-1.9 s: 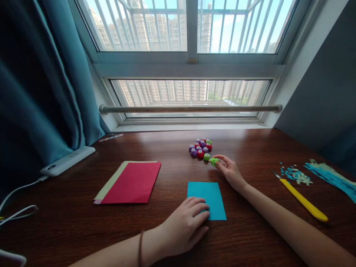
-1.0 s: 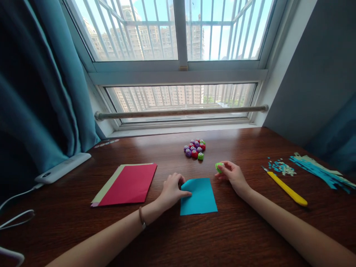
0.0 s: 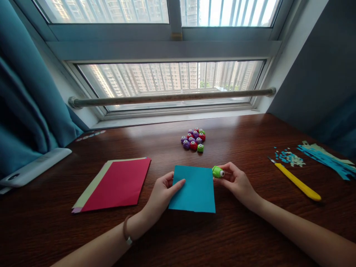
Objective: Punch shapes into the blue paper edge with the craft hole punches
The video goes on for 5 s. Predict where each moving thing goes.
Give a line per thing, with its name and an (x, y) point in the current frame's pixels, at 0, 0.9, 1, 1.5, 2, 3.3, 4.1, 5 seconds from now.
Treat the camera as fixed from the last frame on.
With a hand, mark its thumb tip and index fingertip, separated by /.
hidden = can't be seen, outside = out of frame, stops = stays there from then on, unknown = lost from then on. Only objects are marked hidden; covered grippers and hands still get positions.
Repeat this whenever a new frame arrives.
blue square paper: (194, 188) (192, 187) (192, 187) (192, 188) (193, 189) (194, 192) (198, 200) (199, 202)
green craft hole punch: (217, 172) (215, 175) (215, 176) (215, 176) (214, 176) (213, 177) (211, 180) (212, 181)
left hand: (186, 180)/(186, 177) (185, 180)/(185, 177) (185, 180)/(185, 177) (186, 182)/(186, 177) (186, 182)/(186, 178) (189, 187)/(189, 184) (192, 196)/(182, 199) (192, 197)/(183, 183)
right hand: (216, 180)/(219, 172) (216, 181)/(212, 172) (216, 181)/(212, 170) (216, 181)/(213, 171) (216, 181)/(215, 172) (216, 183)/(213, 172) (214, 184)/(210, 176) (214, 184)/(210, 176)

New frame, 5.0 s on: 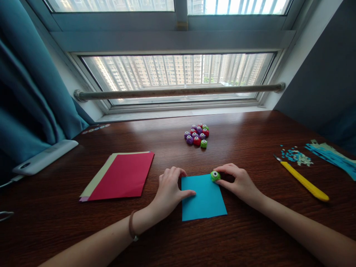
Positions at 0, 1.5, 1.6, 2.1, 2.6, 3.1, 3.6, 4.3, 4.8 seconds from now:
blue square paper: (202, 197) (217, 214) (217, 214) (217, 214) (217, 214) (217, 214) (217, 214) (201, 200) (200, 198)
green craft hole punch: (215, 177) (219, 180) (219, 180) hidden hidden hidden (219, 182) (225, 161) (256, 137)
left hand: (195, 192)/(186, 178) (203, 196)/(211, 181) (206, 191)/(213, 176) (216, 187)/(221, 172) (216, 191)/(221, 173) (217, 192)/(221, 174) (214, 188)/(220, 170) (191, 194)/(196, 177) (190, 193)/(197, 177)
right hand: (217, 180)/(214, 172) (215, 188)/(211, 171) (214, 187)/(211, 171) (218, 184)/(212, 176) (220, 184)/(212, 174) (221, 183)/(212, 175) (217, 186)/(212, 174) (225, 165)/(224, 156) (254, 139)/(257, 133)

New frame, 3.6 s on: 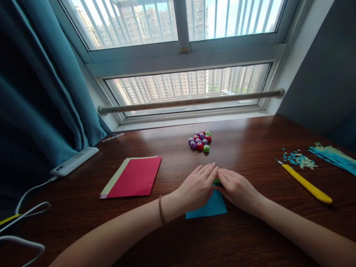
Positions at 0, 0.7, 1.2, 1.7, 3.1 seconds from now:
blue square paper: (209, 202) (201, 196) stops
green craft hole punch: (216, 180) (223, 162) (252, 140) (270, 141) (254, 139)
left hand: (214, 187)/(219, 171) (194, 193)/(198, 178) stops
right hand: (217, 186)/(213, 175) (225, 166)/(224, 158) (251, 143)/(255, 136) (268, 144)/(271, 139) (215, 178)/(216, 178)

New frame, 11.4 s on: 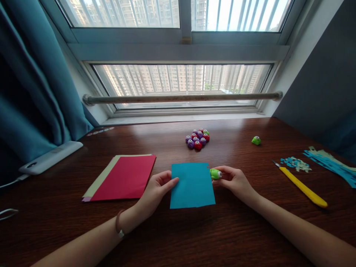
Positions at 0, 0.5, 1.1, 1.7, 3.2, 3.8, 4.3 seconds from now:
blue square paper: (192, 185) (192, 187) (191, 186) (195, 188) (196, 197) stops
green craft hole punch: (216, 174) (215, 174) (214, 177) (213, 178) (211, 183) stops
left hand: (179, 179)/(179, 181) (181, 180)/(179, 183) (181, 179)/(178, 183) (185, 184)/(180, 190) (185, 191)/(176, 197) (185, 188)/(176, 170) (197, 193)/(209, 178)
right hand: (214, 183)/(211, 172) (214, 184)/(212, 173) (213, 186)/(211, 173) (213, 186)/(209, 173) (211, 188)/(209, 180) (211, 191)/(209, 172) (213, 191)/(208, 180)

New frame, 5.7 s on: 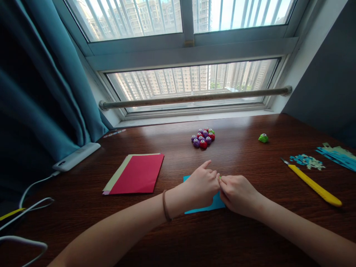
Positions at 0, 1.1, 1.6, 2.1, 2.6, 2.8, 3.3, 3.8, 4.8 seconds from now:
green craft hole punch: hidden (220, 168) (260, 143) stops
left hand: (212, 189)/(217, 183) (206, 196)/(206, 174) unknown
right hand: (223, 189)/(221, 190) (225, 169)/(224, 151) (259, 145)/(268, 136) (229, 161)/(230, 162) (216, 177)/(217, 178) (217, 174)/(220, 176) (280, 142)/(282, 141) unknown

